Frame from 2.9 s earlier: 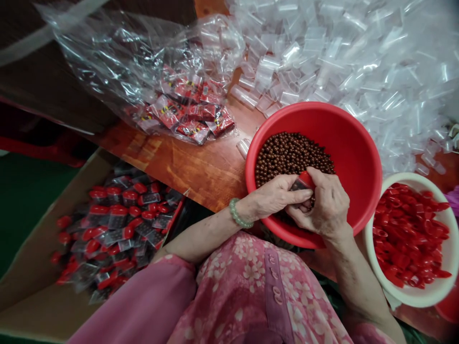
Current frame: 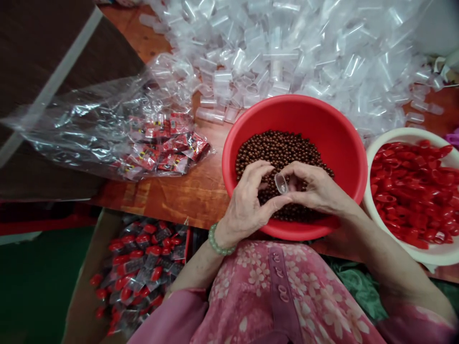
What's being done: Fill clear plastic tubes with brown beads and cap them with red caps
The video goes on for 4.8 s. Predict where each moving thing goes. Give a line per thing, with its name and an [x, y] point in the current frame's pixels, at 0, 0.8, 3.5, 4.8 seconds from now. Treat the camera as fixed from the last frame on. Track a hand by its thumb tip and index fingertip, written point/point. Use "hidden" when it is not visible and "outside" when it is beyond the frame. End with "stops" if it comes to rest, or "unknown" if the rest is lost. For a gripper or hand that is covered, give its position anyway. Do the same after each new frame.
clear plastic tube: [283, 183] [269, 174] [289, 182] [296, 216]
left hand: [288, 199]/[275, 171] [264, 184]/[251, 155] [310, 192]/[299, 181] [316, 228]/[310, 216]
right hand: [278, 193]/[278, 180] [262, 188]/[258, 175] [367, 197]/[374, 202] [310, 231]/[304, 214]

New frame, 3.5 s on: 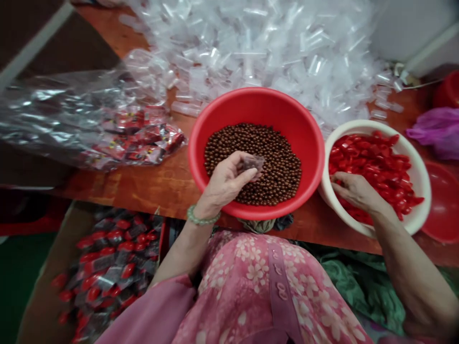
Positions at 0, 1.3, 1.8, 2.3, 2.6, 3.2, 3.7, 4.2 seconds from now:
clear plastic tube: [252, 166] [253, 197] [256, 203] [255, 200] [258, 197] [258, 200] [254, 194] [252, 191]
red cap: hidden [268, 199] [282, 194] [260, 194] [265, 187] [261, 195] [258, 184] [256, 182]
left hand: [264, 171]/[258, 164] [269, 203]/[266, 195] [267, 212]/[268, 204] [267, 208]/[268, 203] [269, 207]/[270, 205] [270, 212]/[279, 204] [269, 207]/[270, 201] [269, 199]/[264, 200]
right hand: [331, 185]/[337, 189] [265, 207]/[258, 191] [274, 199]/[284, 184] [256, 199]/[260, 185] [261, 193]/[266, 181] [264, 202]/[261, 194] [251, 202]/[256, 173] [250, 200]/[253, 169]

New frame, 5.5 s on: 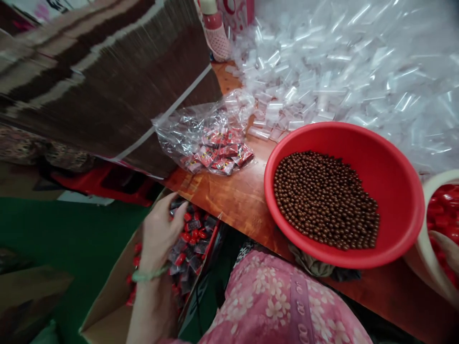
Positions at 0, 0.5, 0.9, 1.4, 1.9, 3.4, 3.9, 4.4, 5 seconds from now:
clear plastic tube: hidden hidden hidden [298, 155] hidden hidden [344, 211] [361, 206] [346, 209]
left hand: [189, 204]/[185, 196] [272, 122]/[266, 116] [273, 140]/[272, 137] [299, 160]/[302, 155] [306, 183]/[305, 191] [314, 194]/[313, 202] [339, 221]/[347, 221] [371, 228]/[365, 214] [363, 225]/[346, 219]

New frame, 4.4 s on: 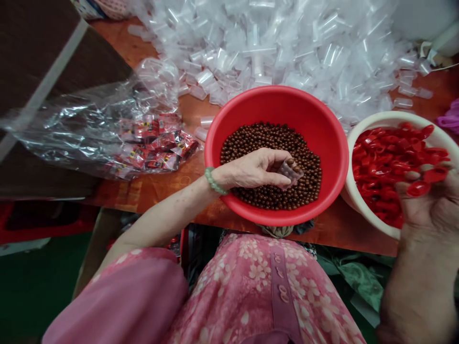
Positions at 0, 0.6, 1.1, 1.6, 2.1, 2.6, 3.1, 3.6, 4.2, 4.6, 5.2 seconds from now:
clear plastic tube: [290, 172] [276, 179] [269, 168] [272, 167] [261, 160] [266, 165] [273, 168] [276, 166] [269, 166] [265, 166] [263, 167]
red cap: hidden [306, 178] [315, 159] [296, 158] [304, 163] [293, 177] [283, 154] [284, 154] [272, 157] [268, 156] [265, 156]
red cap: hidden hidden hidden [291, 172] [281, 174] hidden hidden hidden hidden hidden hidden
left hand: [297, 191]/[297, 178] [285, 191]/[281, 188] [278, 186]/[283, 168] [298, 181]/[283, 168] [284, 169]/[273, 159] [290, 177]/[278, 166] [290, 178]/[290, 165] [287, 175]/[289, 171] [283, 173]/[281, 173] [281, 170]/[275, 172] [279, 167]/[275, 172]

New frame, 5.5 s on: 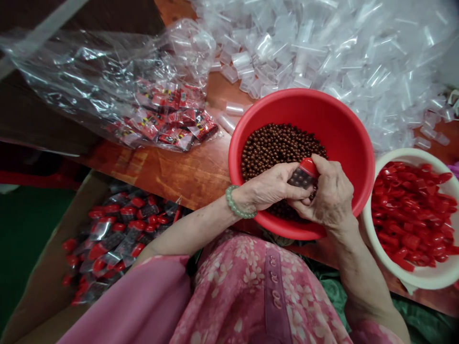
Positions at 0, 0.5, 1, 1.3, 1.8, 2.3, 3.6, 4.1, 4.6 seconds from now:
clear plastic tube: [302, 178] [296, 179] [137, 214] hidden hidden hidden hidden hidden hidden
red cap: [310, 167] [306, 164] [140, 198] hidden hidden hidden hidden hidden hidden
clear plastic tube: [227, 124] [227, 124] [227, 124] [227, 124] [241, 132] [266, 146] hidden [320, 172] [334, 172]
clear plastic tube: hidden hidden hidden hidden hidden hidden hidden [297, 164] [307, 161]
left hand: [327, 201]/[309, 186] [313, 157]/[308, 182] [128, 206]/[152, 205] [138, 177]/[139, 163] [231, 127]/[237, 125] [265, 167]/[276, 136] [267, 173]/[286, 165] [290, 176]/[299, 174] [301, 176]/[308, 167]
right hand: [287, 191]/[310, 155] [282, 189]/[303, 151] [291, 188]/[296, 170] [292, 185]/[294, 176] [290, 185]/[292, 180] [290, 180]/[293, 152] [296, 192]/[288, 188] [316, 189]/[305, 165] [327, 185]/[320, 161]

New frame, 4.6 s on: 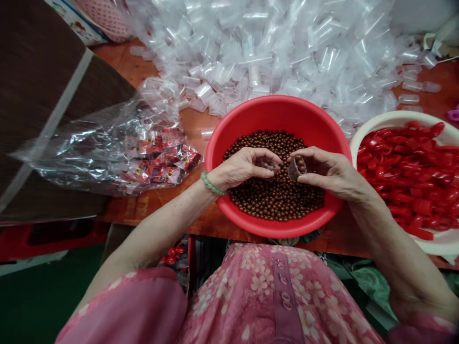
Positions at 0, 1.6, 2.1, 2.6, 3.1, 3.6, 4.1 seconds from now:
clear plastic tube: [297, 168] [283, 188] [274, 180] [274, 181] [275, 180] [274, 193] [271, 190]
clear plastic tube: [269, 166] [257, 165] stops
red cap: hidden hidden hidden hidden [399, 183] [288, 174] [284, 179]
left hand: [275, 178]/[281, 167] [294, 196]/[291, 190] [281, 185]/[286, 178] [279, 200]/[287, 175] [281, 195]/[287, 175] [288, 198]/[288, 188] [288, 192]/[286, 189]
right hand: [296, 182]/[288, 160] [286, 197]/[295, 183] [305, 191]/[307, 175] unknown

